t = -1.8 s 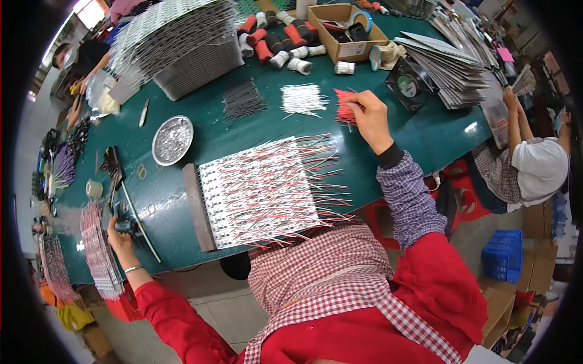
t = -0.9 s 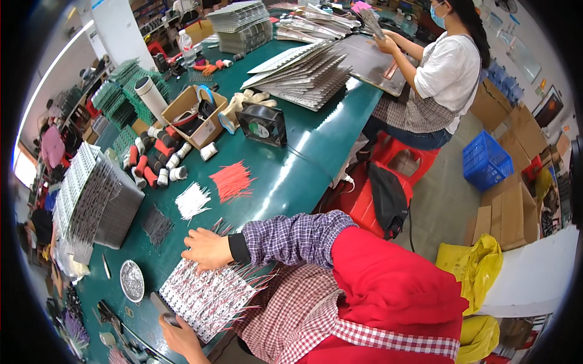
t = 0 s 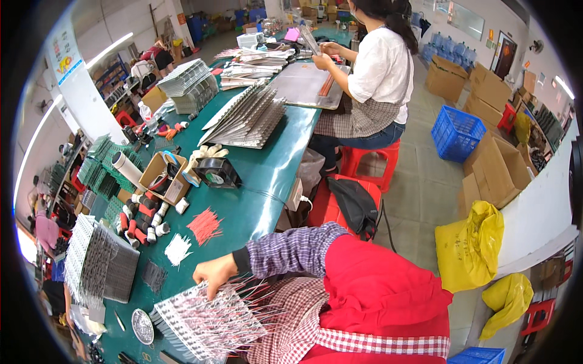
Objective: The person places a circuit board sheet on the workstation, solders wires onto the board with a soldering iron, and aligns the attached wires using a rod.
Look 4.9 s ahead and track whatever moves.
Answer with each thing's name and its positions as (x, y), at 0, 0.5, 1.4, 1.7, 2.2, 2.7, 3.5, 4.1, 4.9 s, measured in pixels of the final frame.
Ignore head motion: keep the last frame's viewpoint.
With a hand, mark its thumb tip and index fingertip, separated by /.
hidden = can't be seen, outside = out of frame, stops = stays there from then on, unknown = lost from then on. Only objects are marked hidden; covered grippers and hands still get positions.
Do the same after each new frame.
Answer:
white circuit board sheet with red and white wires: (208, 323) (181, 332) outside outside hidden outside stops
white circuit board sheet: hidden hidden hidden hidden hidden hidden hidden (77, 257) (201, 330)
flat brown metal bar: (169, 359) (169, 359) (169, 359) (169, 359) (169, 359) (169, 359) (169, 359) (170, 363) outside
left hand: outside outside/(195, 356) unknown
right hand: (213, 300)/(204, 286) (198, 290)/(190, 284) (183, 297)/(181, 296) (187, 299)/(187, 300) (193, 301)/(193, 302) (194, 301)/(195, 303) (179, 295)/(174, 296) (92, 240)/(86, 240) (235, 325)/(218, 328)

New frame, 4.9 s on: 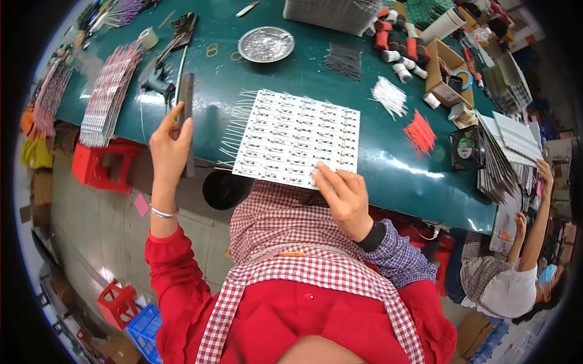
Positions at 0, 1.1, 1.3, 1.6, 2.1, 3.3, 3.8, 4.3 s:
white circuit board sheet: (299, 139) (276, 139) stops
flat brown metal bar: (186, 123) (219, 111) stops
dark green soldering gun: (155, 80) (155, 80) (155, 80) (155, 80) (148, 81) (293, 125) (307, 125) (301, 129)
small bunch of black wires: hidden hidden hidden (332, 61) (334, 49) (341, 119) stops
left hand: (189, 121)/(182, 103) (174, 109)/(171, 101) (148, 112)/(139, 115) (155, 98)/(148, 118) (155, 94)/(149, 106) (290, 164)/(281, 154) (298, 166)/(295, 156) (298, 171)/(291, 163)
right hand: (325, 191)/(321, 173) (347, 75)/(344, 63) (339, 66)/(337, 62) (339, 66)/(336, 66) (340, 52)/(337, 46) (350, 127)/(346, 119) (352, 133)/(346, 121) (350, 132)/(346, 122)

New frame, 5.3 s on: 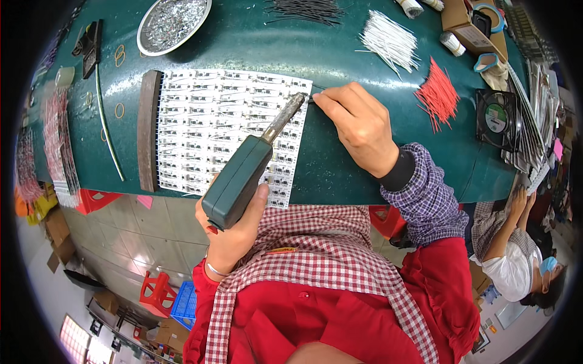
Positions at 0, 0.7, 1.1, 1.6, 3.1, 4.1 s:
dark green soldering gun: (241, 173) (227, 185) (234, 188) (242, 189) (238, 204) (236, 207)
small bunch of black wires: (312, 98) (314, 99) (309, 109) hidden (307, 120) hidden
left hand: (263, 189)/(253, 179) (248, 196)/(238, 183) (256, 201)/(245, 189) (260, 203)/(250, 190) (258, 212)/(248, 198) (257, 213)/(246, 200)
right hand: (333, 114)/(323, 100) (332, 114)/(324, 100) (330, 125)/(319, 109) unknown

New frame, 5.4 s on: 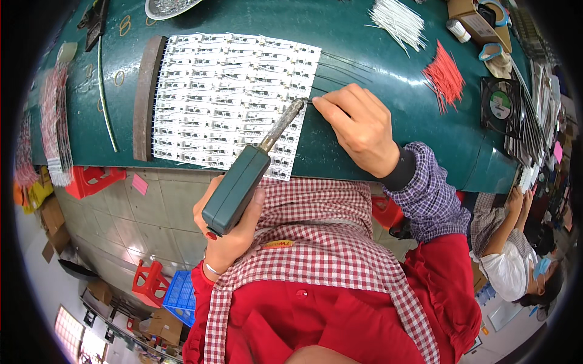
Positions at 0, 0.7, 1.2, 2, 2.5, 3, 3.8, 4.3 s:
dark green soldering gun: (240, 182) (231, 190) (240, 192) (234, 198) (237, 204) (238, 204) (236, 213) (239, 212)
small bunch of black wires: (312, 100) (311, 110) (309, 112) (311, 117) (308, 121) (307, 126) (304, 133) hidden
left hand: (257, 196)/(249, 180) (252, 202)/(242, 187) (256, 205)/(247, 189) (254, 208)/(243, 190) (255, 214)/(246, 201) (255, 216)/(246, 203) (254, 222)/(244, 209) (256, 224)/(247, 211)
right hand: (330, 116)/(323, 103) (332, 124)/(322, 111) (330, 125)/(320, 113) (331, 126)/(320, 116) (330, 131)/(319, 123) unknown

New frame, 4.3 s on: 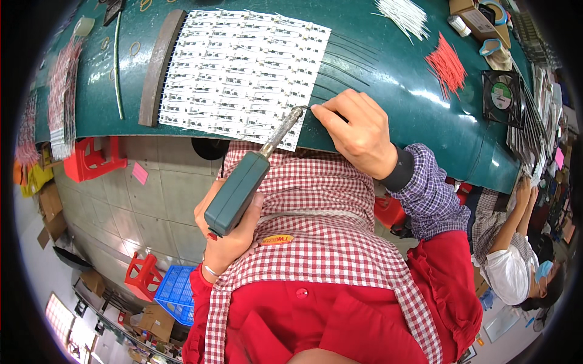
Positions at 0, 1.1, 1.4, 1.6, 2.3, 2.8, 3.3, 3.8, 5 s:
dark green soldering gun: (240, 187) (239, 198) (232, 202) (223, 199) (209, 181) (209, 180) (214, 182) (206, 183) (211, 185)
small bunch of black wires: hidden (307, 119) (308, 118) (311, 117) outside outside outside (325, 7) (317, 87)
left hand: (256, 200)/(248, 186) (256, 210)/(247, 196) (252, 210)/(242, 197) (246, 207)/(235, 192) (230, 189)/(216, 173) (235, 189)/(222, 174) (234, 190)/(221, 176) (234, 197)/(220, 176) (239, 199)/(224, 175)

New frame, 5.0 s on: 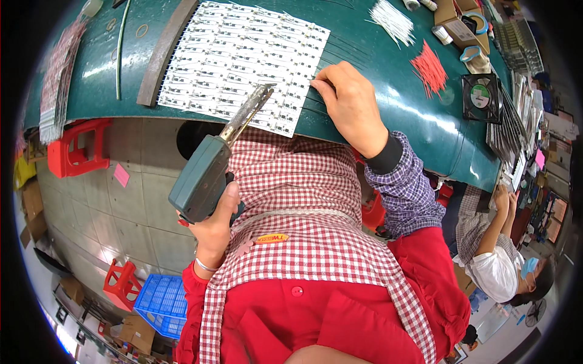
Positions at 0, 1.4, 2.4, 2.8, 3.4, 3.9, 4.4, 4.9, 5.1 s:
dark green soldering gun: (203, 172) (218, 188) (227, 191) (229, 191) (223, 197) (229, 199) (212, 207) (184, 162) (183, 153)
small bunch of black wires: (312, 83) (302, 120) (301, 118) (302, 118) (299, 130) (296, 131) (297, 133) (336, 136) (343, 38)
left hand: (231, 188)/(216, 163) (241, 203)/(231, 190) (249, 203)/(238, 192) (248, 204)/(237, 190) (243, 210)/(234, 198) (245, 213)/(238, 200) (235, 217)/(226, 204) (216, 186)/(199, 154) (211, 172)/(197, 148)
right hand: (318, 84)/(322, 82) (313, 125)/(309, 119) (316, 128)/(307, 118) (317, 128)/(308, 118) (312, 136)/(306, 130) (314, 138)/(304, 132) (312, 140)/(304, 134) (353, 139)/(344, 132) (352, 51)/(347, 44)

